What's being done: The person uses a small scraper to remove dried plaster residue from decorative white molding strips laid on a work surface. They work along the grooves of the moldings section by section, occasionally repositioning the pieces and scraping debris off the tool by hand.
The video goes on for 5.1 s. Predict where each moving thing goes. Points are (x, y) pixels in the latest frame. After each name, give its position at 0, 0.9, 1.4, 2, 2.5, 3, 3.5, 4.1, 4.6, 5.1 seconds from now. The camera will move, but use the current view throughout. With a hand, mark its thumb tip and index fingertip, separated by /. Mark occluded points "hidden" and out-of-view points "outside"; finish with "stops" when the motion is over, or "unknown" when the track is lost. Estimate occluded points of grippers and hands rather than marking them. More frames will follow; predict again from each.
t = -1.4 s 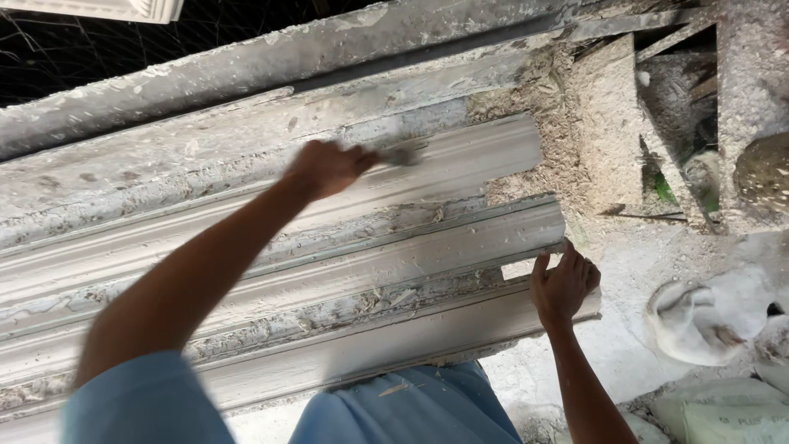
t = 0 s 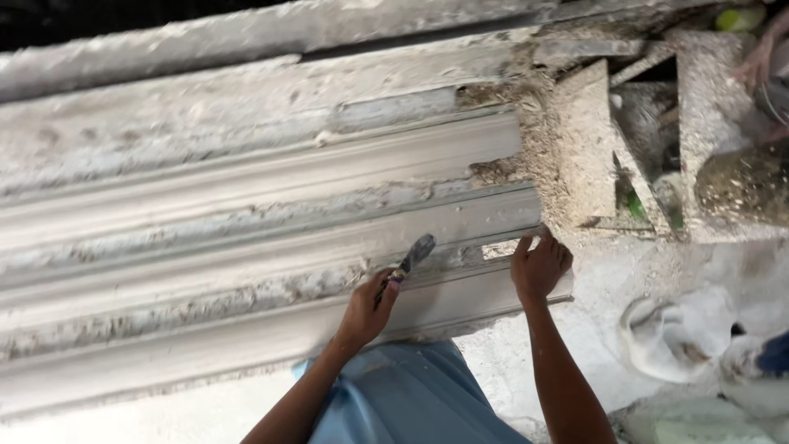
small metal scraper with purple handle: (408, 263) outside outside outside outside outside outside outside outside outside
left hand: (394, 283)/(395, 269) outside outside outside outside outside outside outside outside outside
right hand: (525, 235)/(540, 226) (372, 302)/(378, 272) (201, 354)/(223, 349) (8, 400)/outside outside outside outside outside outside outside

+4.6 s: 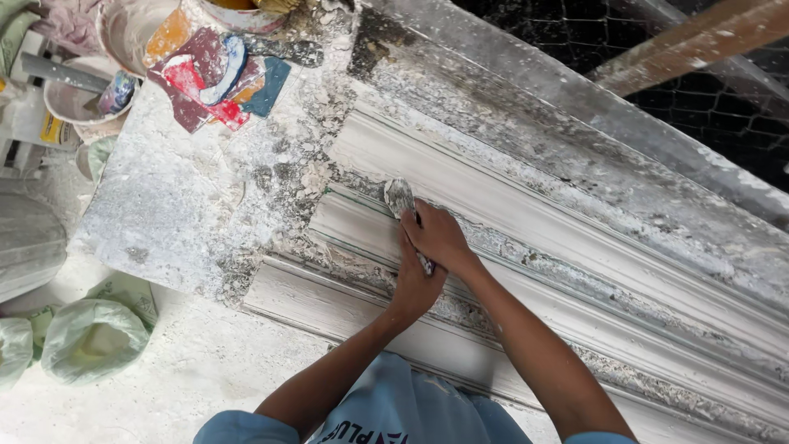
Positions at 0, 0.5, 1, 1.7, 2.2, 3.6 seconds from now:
small metal scraper with purple handle: (406, 213) (389, 182) (418, 200) (414, 192) (381, 177) (388, 197)
left hand: (445, 260)/(404, 219) (433, 214)/(383, 189) (463, 227)/(409, 205) (452, 217)/(397, 191) (428, 199)/(379, 187) (405, 231)/(375, 204)
right hand: (402, 212)/(416, 221) (377, 174)/(397, 184) (407, 194)/(428, 205) (398, 187)/(413, 195) (374, 170)/(393, 178) (427, 212)/(414, 209)

